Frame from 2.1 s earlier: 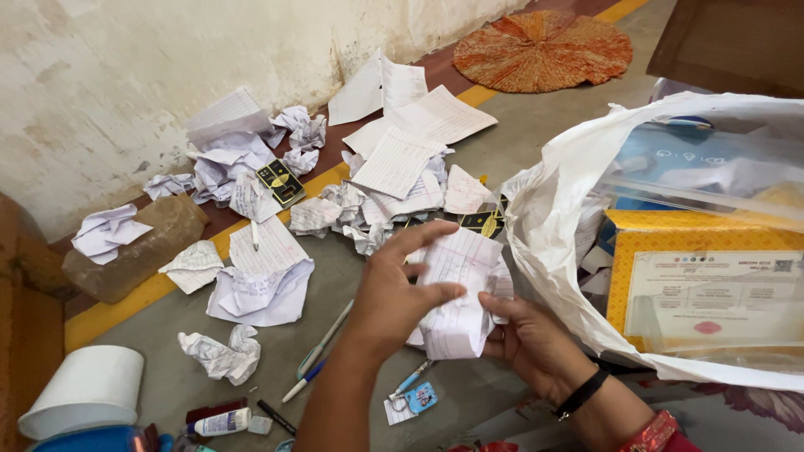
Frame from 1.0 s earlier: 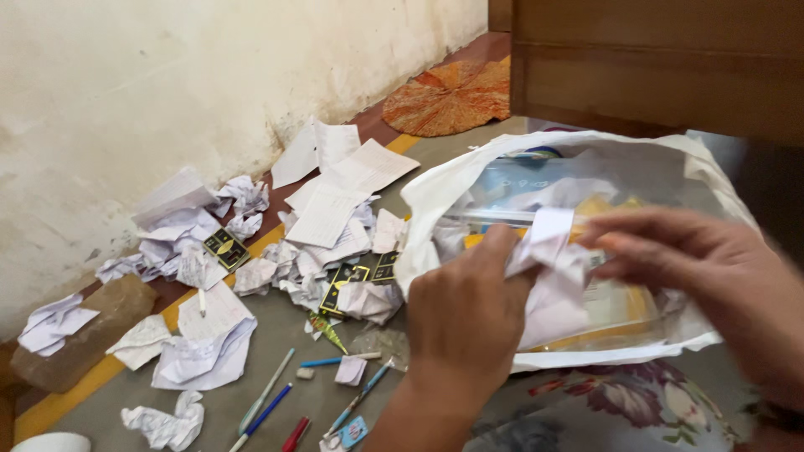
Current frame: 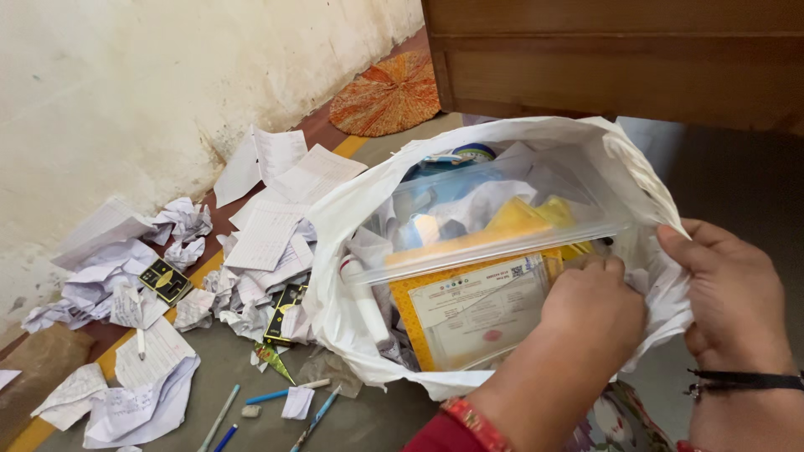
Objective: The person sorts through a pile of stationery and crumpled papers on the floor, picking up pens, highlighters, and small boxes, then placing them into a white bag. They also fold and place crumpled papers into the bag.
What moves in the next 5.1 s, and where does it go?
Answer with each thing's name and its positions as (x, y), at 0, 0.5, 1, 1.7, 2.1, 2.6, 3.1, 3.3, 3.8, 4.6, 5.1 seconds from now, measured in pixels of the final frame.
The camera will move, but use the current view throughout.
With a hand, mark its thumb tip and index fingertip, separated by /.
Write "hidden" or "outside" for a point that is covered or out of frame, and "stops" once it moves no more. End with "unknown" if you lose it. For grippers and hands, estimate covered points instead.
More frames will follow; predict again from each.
folded lined paper: (637, 281) (608, 289) (577, 297) stops
small crumpled paper: (297, 324) (297, 324) (297, 324) (297, 324) (309, 322) (303, 321) (267, 348) (255, 341) (246, 340) (412, 280) (405, 323)
left hand: (625, 323)/(619, 298) (618, 305)/(614, 304) (306, 348)/(316, 339) (259, 372)/(272, 359) (270, 383)/(275, 368) (265, 377)/(267, 356) (261, 364)/(250, 332) (243, 350)/(242, 350) (233, 328)/(257, 353) (345, 355)/(359, 313) (352, 341)/(355, 341)
right hand: (669, 228)/(658, 232) (626, 229)/(625, 221) (378, 298)/(378, 263) (308, 356)/(299, 318) (314, 356)/(316, 303) (312, 336)/(321, 325) (271, 340)/(270, 342) (258, 337)/(264, 333) (242, 329)/(232, 333) (421, 298)/(430, 284) (417, 348)/(413, 351)

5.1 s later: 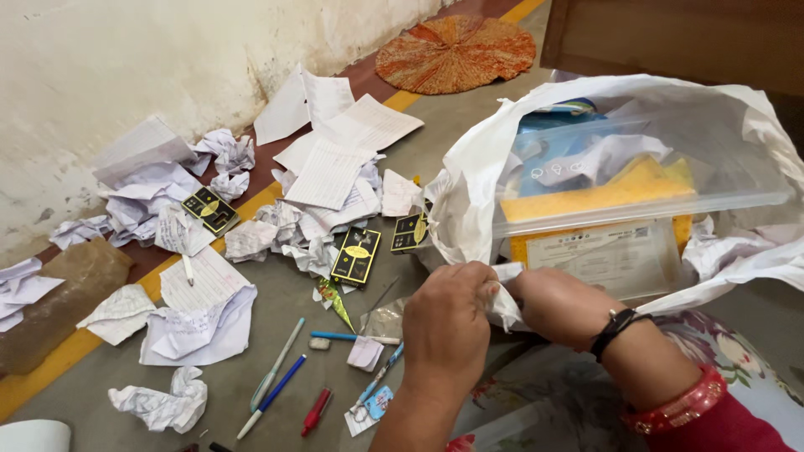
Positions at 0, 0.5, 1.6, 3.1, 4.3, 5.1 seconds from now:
black and gold small box: (357, 255) (357, 255) (357, 255) (364, 258) (402, 267) (708, 235)
left hand: (490, 282)/(490, 283) (480, 277)/(476, 278) (368, 302)/(363, 292) (378, 291)/(345, 255) (430, 312)/(356, 254) (618, 259)/(637, 209)
right hand: (520, 302)/(509, 306) (509, 267)/(488, 265) (414, 346)/(391, 300) (422, 339)/(409, 299) (426, 293)/(415, 273) (698, 270)/(694, 238)

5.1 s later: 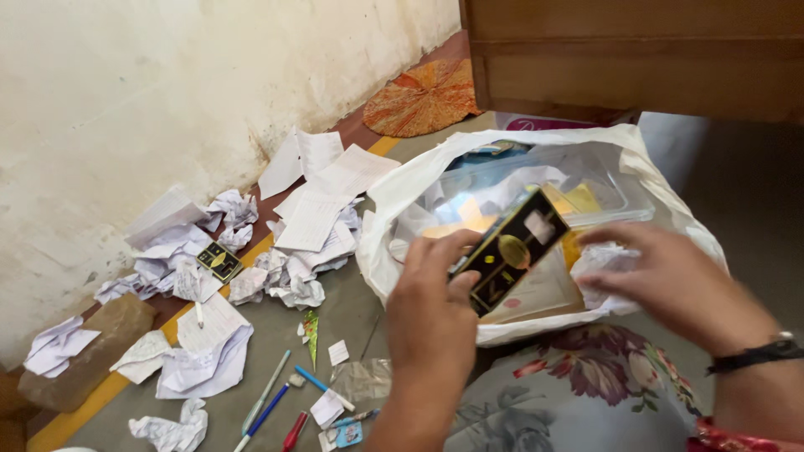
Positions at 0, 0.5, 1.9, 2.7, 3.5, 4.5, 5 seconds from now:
black and gold small box: (509, 251) (657, 270) hidden hidden hidden hidden hidden
large creased paper sheet: (202, 368) (202, 368) (202, 368) (202, 368) (190, 372) (241, 352) (265, 325)
left hand: (469, 275)/(472, 235) (616, 282)/(628, 270) (513, 315)/(539, 293) (249, 358)/(250, 335) (129, 369)/(122, 365) (156, 364)/(149, 361) (197, 338)/(191, 318)
right hand: (580, 278)/(585, 250) (680, 235)/(691, 237) (613, 224)/(652, 172) (302, 367)/(284, 315) (190, 404)/(166, 345) (238, 339)/(246, 324) (249, 291)/(248, 293)

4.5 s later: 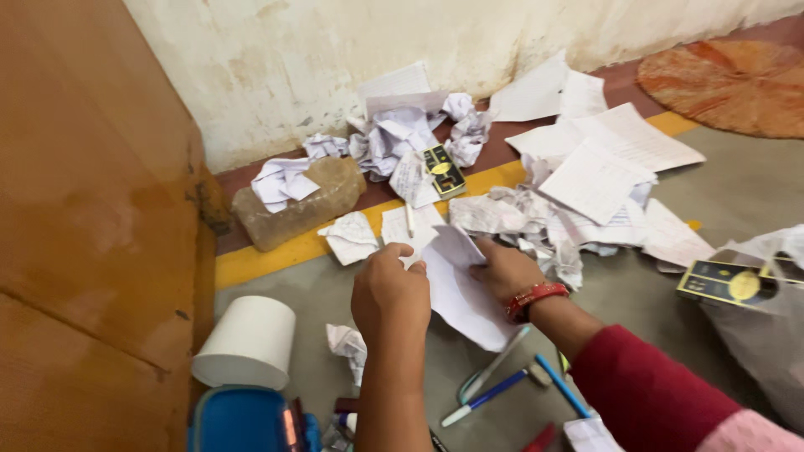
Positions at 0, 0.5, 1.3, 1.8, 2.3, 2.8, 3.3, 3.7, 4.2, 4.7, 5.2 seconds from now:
large creased paper sheet: (462, 284) (569, 288) (766, 396) (759, 348) outside outside outside outside outside outside outside
left hand: (421, 266)/(407, 255) (543, 279)/(515, 242) outside (684, 320)/(680, 288) outside outside outside outside outside outside outside
right hand: (471, 269)/(478, 255) (634, 252)/(595, 246) outside outside outside outside outside outside outside outside outside

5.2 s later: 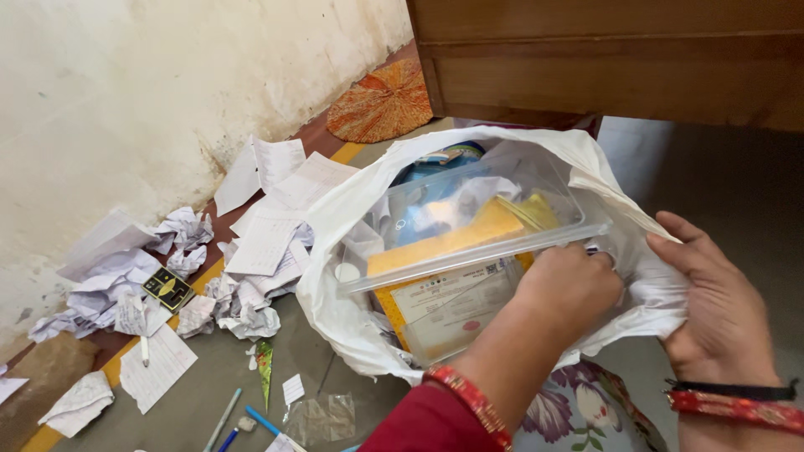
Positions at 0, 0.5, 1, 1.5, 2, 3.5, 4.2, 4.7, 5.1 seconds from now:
large creased paper sheet: (601, 255) (582, 265) (563, 276) stops
twisted crumpled paper: outside outside outside outside outside (218, 400) (280, 426) (314, 400) (325, 360)
left hand: (598, 296)/(595, 287) (601, 279)/(604, 269) (425, 330)/(453, 318) (233, 398)/(253, 385) (165, 424)/(170, 400) (222, 408)/(226, 393) (260, 412)/(249, 399) (284, 431)/(291, 416) (295, 425)/(295, 391)
right hand: (662, 238)/(663, 220) (678, 236)/(676, 219) (572, 257)/(600, 222) (349, 356)/(351, 318) (229, 407)/(218, 365) (209, 414)/(229, 395) (319, 401)/(328, 390) (344, 383)/(333, 368) (370, 352)/(368, 325)

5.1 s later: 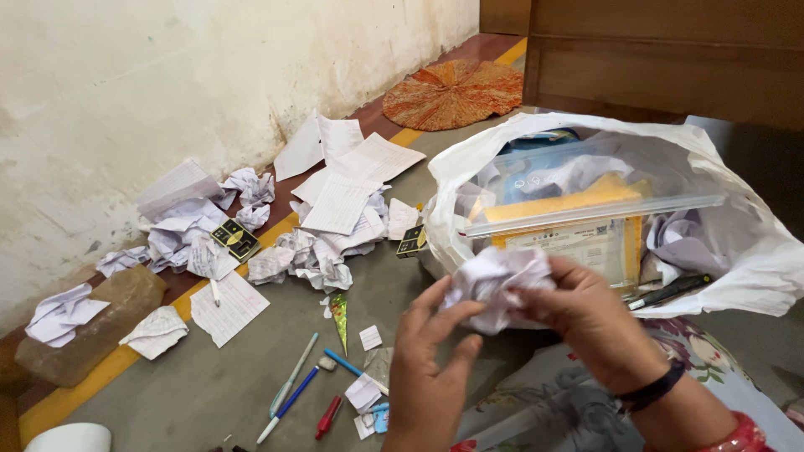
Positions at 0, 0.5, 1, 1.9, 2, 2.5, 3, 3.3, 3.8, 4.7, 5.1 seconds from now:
twisted crumpled paper: (499, 286) (541, 247) (501, 285) hidden hidden hidden hidden hidden hidden hidden hidden
pale green pen: (294, 374) (294, 374) (294, 374) (294, 374) (294, 374) (294, 374) (294, 374) (294, 374) (294, 374) (310, 373) (298, 354)
dark blue pen with white cap: (288, 404) (288, 404) (288, 404) (288, 404) (288, 404) (288, 404) (288, 404) (288, 404) (288, 404) (274, 445) (320, 418)
light blue and white pen: (357, 372) (357, 372) (357, 372) (357, 372) (357, 372) (357, 372) (357, 372) (357, 372) (351, 343) (360, 369) (360, 369)
left hand: (471, 339)/(474, 309) (474, 316)/(484, 259) (490, 298)/(492, 292) (462, 312)/(461, 283) (440, 322)/(436, 280) (354, 366)/(352, 350) (386, 375)/(384, 359) (378, 373)/(381, 349) (386, 366)/(388, 359) (301, 373)/(300, 370) (297, 369)/(297, 368)
right hand: (524, 289)/(512, 269) (557, 264)/(559, 246) (509, 299)/(503, 290) (506, 289)/(498, 280) (499, 284)/(491, 265) (430, 360)/(417, 331) (431, 357)/(427, 327) (425, 364)/(420, 333) (424, 370)/(418, 345) stops

